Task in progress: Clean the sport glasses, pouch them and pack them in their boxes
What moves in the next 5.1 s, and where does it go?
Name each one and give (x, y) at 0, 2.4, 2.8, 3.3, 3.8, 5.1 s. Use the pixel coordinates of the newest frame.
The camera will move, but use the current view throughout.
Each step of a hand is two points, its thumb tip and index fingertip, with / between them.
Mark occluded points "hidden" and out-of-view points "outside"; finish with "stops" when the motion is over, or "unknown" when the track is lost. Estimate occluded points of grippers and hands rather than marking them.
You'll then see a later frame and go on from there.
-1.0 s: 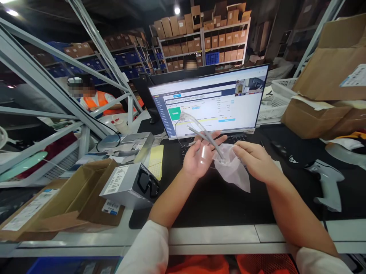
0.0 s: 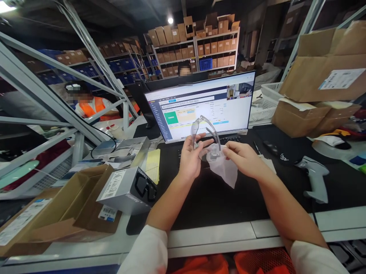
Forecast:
clear sport glasses: (205, 135) (219, 152) (222, 153) (227, 155) (232, 156) (236, 143)
thin white protective sleeve: (224, 166) (220, 153) (221, 158) (222, 163) (223, 170) (236, 160)
left hand: (205, 140)/(199, 139) (218, 153)/(220, 151) unknown

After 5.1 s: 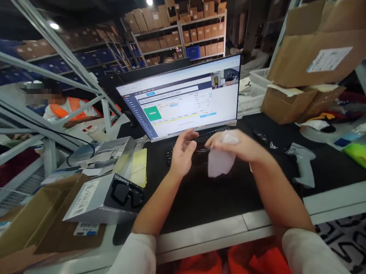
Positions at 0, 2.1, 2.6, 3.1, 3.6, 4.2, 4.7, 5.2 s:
thin white protective sleeve: (221, 158) (233, 166) (212, 162) (195, 159) (187, 177) (200, 154) (197, 171) (193, 168)
grey pouch with blue drawstring: hidden (189, 178) (189, 190) (170, 175) (164, 196) (179, 173) (171, 179) (167, 175)
left hand: (196, 144)/(195, 131) (193, 180)/(201, 165) (198, 177)/(202, 149) (176, 153)/(176, 141) (177, 162)/(181, 150) (178, 159)/(175, 165) (185, 189)/(179, 192) (177, 178)/(174, 184)
right hand: (214, 146)/(211, 147) (269, 133)/(238, 132) (225, 160)/(214, 162) (202, 158)/(190, 156) (195, 170)/(195, 175) (205, 152)/(193, 154) (198, 162)/(185, 166) (196, 159)/(190, 167)

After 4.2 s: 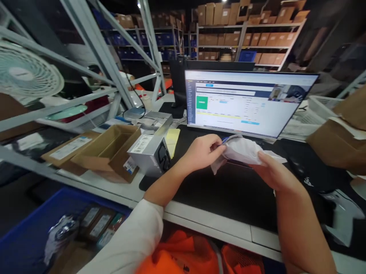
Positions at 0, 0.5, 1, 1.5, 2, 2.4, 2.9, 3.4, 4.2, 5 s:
thin white protective sleeve: (246, 151) (244, 161) (240, 158) (237, 158) (242, 158) (230, 158) hidden hidden hidden hidden
grey pouch with blue drawstring: (220, 158) (222, 158) (220, 154) (221, 157) (226, 158) (226, 165) (223, 176) (231, 171) (231, 165) (216, 152)
left hand: (224, 147)/(218, 150) (235, 169)/(224, 170) (230, 159)/(221, 163) (228, 163)/(220, 163) (223, 155)/(230, 150) (237, 167)/(235, 153) (225, 164)/(230, 163) (225, 161)/(227, 154) (205, 120)/(197, 133) (180, 112)/(178, 123)
right hand: (253, 150)/(237, 148) (246, 156)/(227, 155) (243, 153)/(230, 157) (239, 152)/(230, 163) (246, 153)/(247, 167) (232, 162)/(233, 168) (231, 175)/(234, 165) (235, 175)/(242, 178) (273, 146)/(279, 159) (260, 152)/(260, 161)

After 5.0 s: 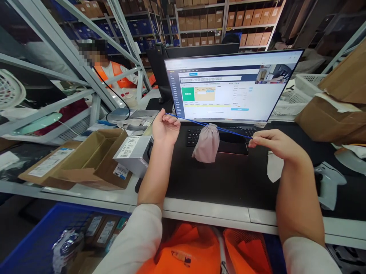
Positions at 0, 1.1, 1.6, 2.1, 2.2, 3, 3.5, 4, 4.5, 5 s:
grey pouch with blue drawstring: (206, 145) (266, 164) (276, 154) (234, 170) (229, 170) (207, 173) stops
black zippered glasses case: (231, 142) (228, 141) (215, 166) (215, 179) (213, 183) (209, 183) (210, 182) stops
left hand: (164, 107)/(163, 119) (221, 152)/(214, 147) (204, 184)/(192, 185) (194, 180)/(200, 168) (196, 186)/(201, 166) (195, 184)/(198, 175) (199, 179)/(199, 175) (203, 163)/(204, 159) (197, 165)/(204, 158) (207, 161)/(204, 161)
right hand: (250, 138)/(251, 147) (288, 155)/(286, 150) (298, 175)/(302, 169) (254, 179)/(253, 173) (247, 179)/(245, 174) (222, 176)/(216, 164) (223, 177)/(219, 168) (223, 171)/(216, 169) (226, 170)/(218, 168) (224, 172)/(220, 174)

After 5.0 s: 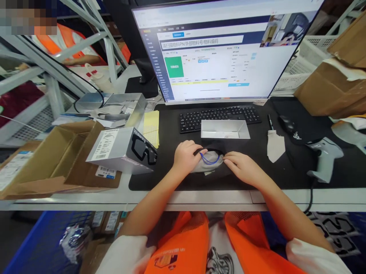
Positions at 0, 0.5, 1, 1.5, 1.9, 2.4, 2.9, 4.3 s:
grey pouch with blue drawstring: (208, 161) (207, 163) (207, 161) (211, 157) (215, 163) (216, 163) hidden hidden
black zippered glasses case: (209, 169) (208, 171) (210, 169) (213, 164) (217, 167) (217, 167) (223, 162) (224, 158)
left hand: (204, 150)/(201, 149) (191, 179)/(190, 177) (197, 180)/(188, 179) (204, 179)/(193, 170) (207, 183)/(208, 159) (207, 185)/(210, 165) (215, 178)/(224, 156) (197, 141)/(199, 152)
right hand: (224, 160)/(220, 162) (226, 158)/(224, 161) (226, 160)/(229, 164) (234, 164)/(232, 165) (232, 157)/(233, 163) (239, 162)/(232, 157) (235, 163)/(232, 162) (247, 160)/(247, 161)

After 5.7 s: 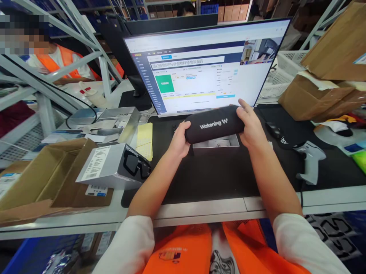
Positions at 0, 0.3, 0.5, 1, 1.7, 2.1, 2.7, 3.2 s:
black zippered glasses case: (214, 124) (216, 133) (215, 137) (219, 142) (222, 150) (222, 150) (221, 152) (216, 151)
silver inner box tray: (216, 145) (216, 145) (216, 145) (217, 161) (221, 170) (219, 170) (220, 167) (218, 166)
left hand: (188, 121)/(193, 120) (195, 125)/(201, 124) (197, 127)/(204, 125) (201, 133)/(208, 126) (204, 144)/(203, 145) (201, 149)/(207, 139) (203, 149)/(209, 136) (190, 169)/(193, 149)
right hand: (237, 107)/(234, 99) (230, 117)/(226, 121) (230, 123)/(226, 123) (234, 131)/(228, 132) (236, 146)/(232, 143) (237, 148)/(231, 144) (211, 167)/(206, 146) (219, 164)/(214, 147)

